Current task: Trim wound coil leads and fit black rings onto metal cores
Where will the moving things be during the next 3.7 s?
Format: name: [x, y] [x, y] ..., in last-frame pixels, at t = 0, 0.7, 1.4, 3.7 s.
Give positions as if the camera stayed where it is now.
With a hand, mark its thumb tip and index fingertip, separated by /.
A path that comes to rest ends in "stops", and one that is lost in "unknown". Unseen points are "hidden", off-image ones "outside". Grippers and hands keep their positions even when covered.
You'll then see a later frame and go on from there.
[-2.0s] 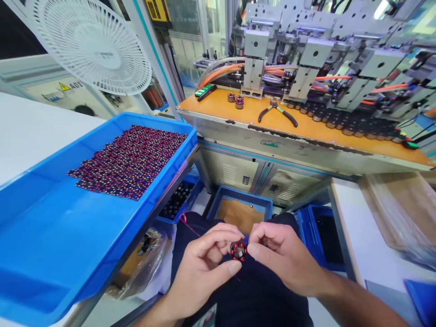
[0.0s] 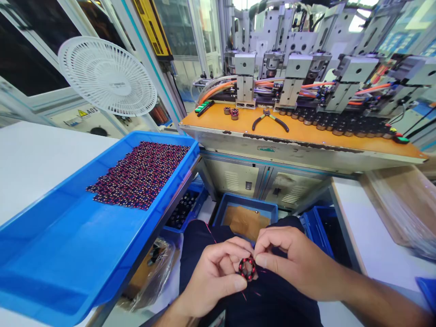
red wire-wound coil core: [248, 268] [244, 270] [246, 279] hidden
left hand: [248, 286]/[250, 260] [250, 300]/[251, 258] [245, 308]/[255, 267] [160, 238]/[187, 222]
right hand: [254, 258]/[258, 271] [253, 266]/[258, 278] [261, 280]/[258, 279] unknown

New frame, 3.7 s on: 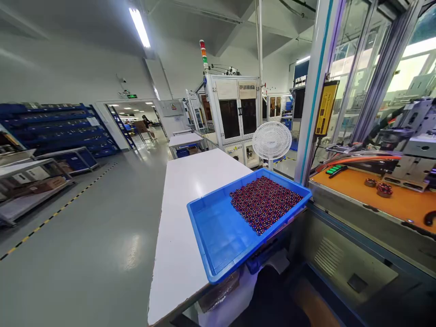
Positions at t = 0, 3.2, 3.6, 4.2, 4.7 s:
left hand: [305, 280]/[324, 282] [356, 321]/[365, 325] outside outside outside

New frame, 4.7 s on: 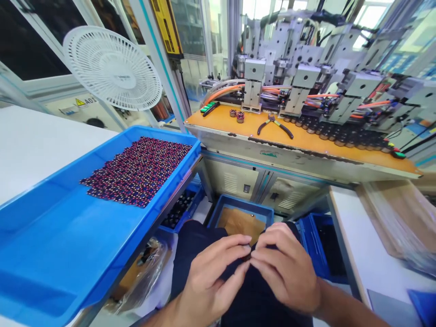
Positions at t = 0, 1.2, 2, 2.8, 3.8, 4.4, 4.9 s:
red wire-wound coil core: hidden [186, 235] [214, 238] [219, 243] [219, 243] [220, 240] [220, 239]
green and black cutting pliers: [273, 124] [267, 124] [268, 260] [254, 272] stops
left hand: [243, 262]/[254, 253] [186, 249]/[188, 241] [213, 249]/[219, 242] [218, 258]/[226, 251] [218, 258]/[225, 251] [218, 254]/[226, 247] [219, 252]/[226, 246]
right hand: [259, 257]/[255, 261] [255, 126]/[274, 122] [272, 287]/[260, 252] [265, 313]/[242, 260] [259, 309]/[240, 263] [260, 311]/[240, 272] [266, 311]/[241, 265]

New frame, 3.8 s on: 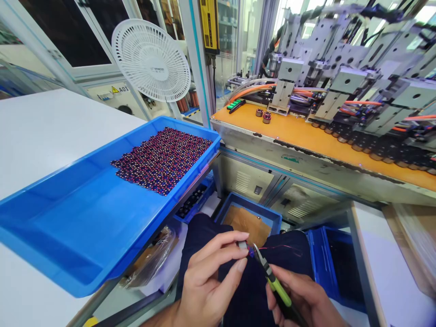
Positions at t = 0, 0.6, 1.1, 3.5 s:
red wire-wound coil core: [243, 245] [243, 242] [243, 241] [250, 253]
green and black cutting pliers: [274, 282] [274, 282] [276, 282] [283, 280]
left hand: [240, 260]/[251, 255] [240, 256]/[250, 251] [241, 254]/[250, 249] [244, 264]/[240, 243]
right hand: [282, 323]/[258, 268] [281, 325]/[256, 278] outside/[260, 271] [286, 313]/[269, 264]

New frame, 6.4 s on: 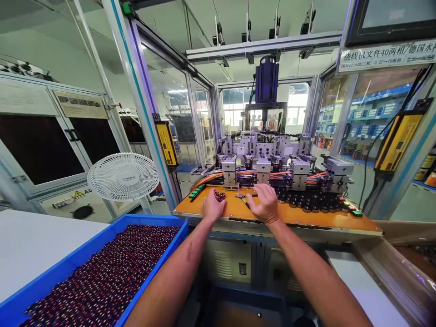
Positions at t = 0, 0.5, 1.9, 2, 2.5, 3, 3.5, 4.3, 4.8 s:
red wire-wound coil core: [219, 198] [203, 249] outside outside outside outside outside outside outside
left hand: [224, 195]/[219, 191] [207, 254]/[193, 230] outside outside outside outside outside outside outside
right hand: [247, 195]/[249, 190] [249, 206]/[245, 201] outside outside outside outside outside outside outside

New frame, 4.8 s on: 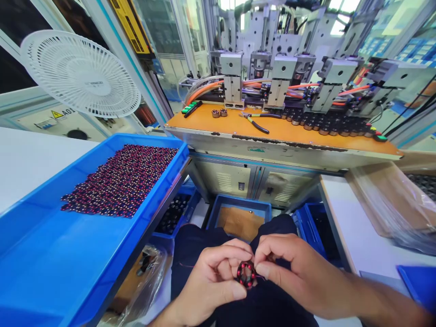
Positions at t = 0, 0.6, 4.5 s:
red wire-wound coil core: [247, 274] [243, 282] [235, 265]
left hand: [246, 297]/[248, 260] [247, 319]/[250, 271] [204, 299]/[212, 253]
right hand: [255, 264]/[259, 280] [255, 277]/[261, 294] [245, 266]/[246, 271]

